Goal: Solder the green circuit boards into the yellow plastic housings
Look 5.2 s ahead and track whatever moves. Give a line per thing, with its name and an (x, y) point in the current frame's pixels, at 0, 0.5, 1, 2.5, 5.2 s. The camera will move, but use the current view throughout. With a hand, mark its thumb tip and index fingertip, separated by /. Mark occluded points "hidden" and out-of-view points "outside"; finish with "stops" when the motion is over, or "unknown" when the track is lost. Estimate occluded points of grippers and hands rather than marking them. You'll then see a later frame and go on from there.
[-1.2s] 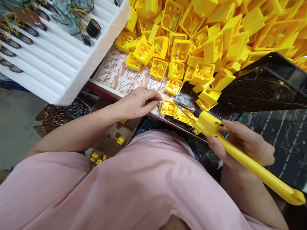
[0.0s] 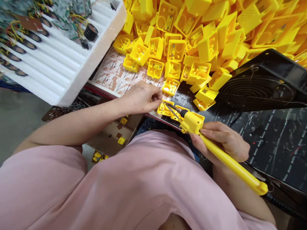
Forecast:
yellow soldering gun: (204, 137) (223, 139) (198, 136) hidden (201, 116)
yellow plastic housing: (199, 118) (199, 118) (199, 118) hidden (191, 121)
left hand: (156, 101)/(158, 102) (157, 101)/(158, 102) (157, 101)/(159, 101) (158, 100)/(159, 100) (145, 53)/(144, 56)
right hand: (189, 131)/(195, 135) (205, 134)/(212, 138) (186, 131)/(193, 138) unknown

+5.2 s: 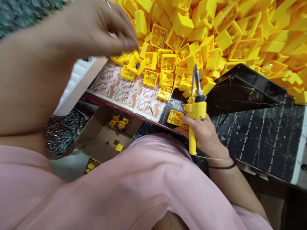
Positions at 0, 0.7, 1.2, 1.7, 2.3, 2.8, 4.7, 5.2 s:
yellow soldering gun: (194, 118) (254, 146) (208, 149) (218, 151) (218, 143) (215, 143) hidden hidden
green circuit board with speaker: (134, 63) hidden hidden hidden (158, 108) hidden hidden (155, 107)
left hand: (143, 66)/(142, 68) (160, 112)/(161, 113) (162, 113)/(159, 114) (162, 112)/(159, 114) (162, 111)/(165, 106) (165, 108)/(163, 110) (159, 95)/(159, 94) (71, 35)/(71, 22)
right hand: (179, 124)/(179, 119) (286, 163)/(260, 133) (194, 143)/(204, 148) (199, 146)/(207, 149) (205, 138)/(227, 129) (204, 138)/(222, 130) unknown

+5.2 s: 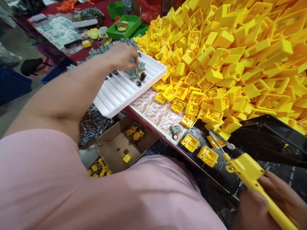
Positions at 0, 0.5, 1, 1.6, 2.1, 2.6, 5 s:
yellow soldering gun: hidden hidden (241, 161) (251, 152) (245, 153) (260, 161) (231, 202)
yellow plastic housing: (208, 156) (208, 156) (213, 157) (205, 149) stops
green circuit board with speaker: (135, 70) (166, 98) (195, 138) (209, 148) (203, 147) (215, 156) hidden
left hand: (134, 69)/(137, 63) (175, 93)/(179, 89) (203, 132)/(200, 122) (169, 104)/(177, 97) (215, 143)/(202, 146) (208, 134)/(211, 134) (197, 141)/(189, 139)

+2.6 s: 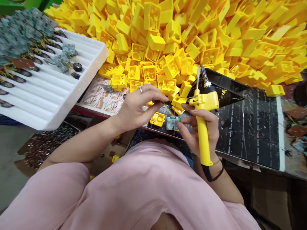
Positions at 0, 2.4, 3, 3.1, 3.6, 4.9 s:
yellow soldering gun: (203, 112) (193, 153) (197, 154) (208, 155) (223, 142) (206, 145)
left hand: (162, 105)/(165, 104) (163, 116)/(158, 118) (163, 117)/(158, 118) (163, 117)/(158, 119) (162, 116)/(157, 119) (162, 112)/(161, 115)
right hand: (178, 125)/(192, 113) (185, 152)/(190, 155) (186, 154)/(191, 156) (195, 153)/(200, 156) (232, 148)/(224, 125) (196, 142)/(206, 137)

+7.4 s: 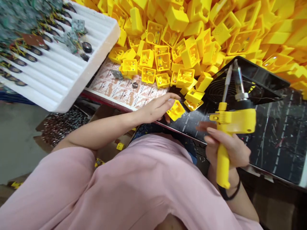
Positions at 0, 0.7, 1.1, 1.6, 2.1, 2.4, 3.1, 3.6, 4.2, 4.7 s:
yellow soldering gun: hidden (196, 113) (198, 114) (184, 107) (185, 108) (206, 123) (246, 132) (222, 141) (205, 142) (212, 142)
yellow plastic housing: (176, 110) (179, 118) (183, 117) (178, 117) (179, 118) (182, 117) stops
yellow plastic housing: (163, 80) (161, 106) (168, 113) stops
green circuit board with speaker: (117, 75) (117, 75) (117, 75) (130, 86) (147, 100) (149, 100) hidden hidden hidden hidden
left hand: (174, 103)/(178, 99) (156, 109)/(160, 106) (144, 93)/(148, 88) (128, 78)/(125, 66) (148, 101)/(154, 88) (151, 103)/(158, 92) (155, 104)/(157, 105) (159, 104)/(158, 105) (162, 107)/(162, 107) (162, 107)/(161, 108)

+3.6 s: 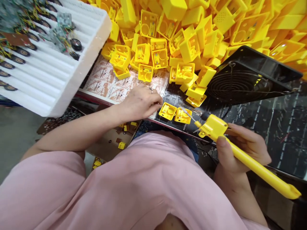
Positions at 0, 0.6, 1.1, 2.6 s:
yellow soldering gun: (225, 139) (207, 141) (215, 142) (217, 142)
left hand: (158, 102)/(157, 103) (161, 105)/(161, 105) (161, 105)/(160, 106) (159, 107)/(160, 109)
right hand: (212, 134)/(234, 125) (194, 136)/(203, 139) (202, 137)/(208, 140) (202, 138)/(223, 127)

